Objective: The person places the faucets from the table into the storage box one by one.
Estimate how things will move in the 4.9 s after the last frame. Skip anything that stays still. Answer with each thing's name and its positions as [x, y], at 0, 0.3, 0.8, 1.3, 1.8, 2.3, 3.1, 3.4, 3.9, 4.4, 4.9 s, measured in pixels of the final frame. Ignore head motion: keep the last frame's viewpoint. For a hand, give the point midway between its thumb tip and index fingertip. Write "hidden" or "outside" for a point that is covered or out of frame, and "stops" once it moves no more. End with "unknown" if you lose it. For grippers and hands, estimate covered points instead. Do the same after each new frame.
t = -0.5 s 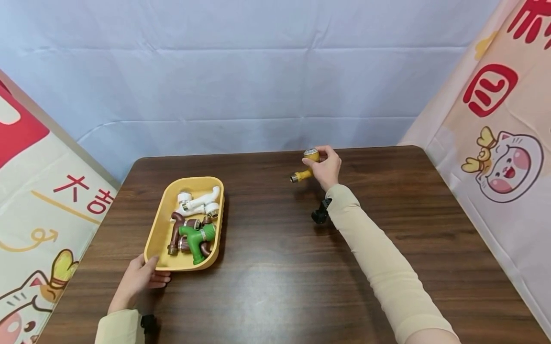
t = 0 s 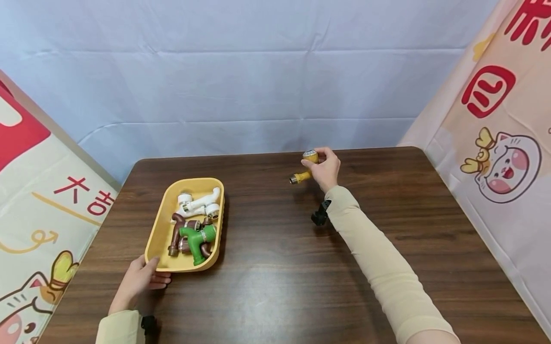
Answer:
yellow faucet: [307, 167] [304, 167] [298, 164] [294, 161] [285, 162] [274, 164] [256, 169] [248, 171] [235, 175] [221, 178] [205, 183]
right hand: [314, 156] [310, 155] [304, 151] [300, 149] [290, 150] [278, 152] [261, 155] [252, 157] [239, 161] [226, 165] [209, 169]

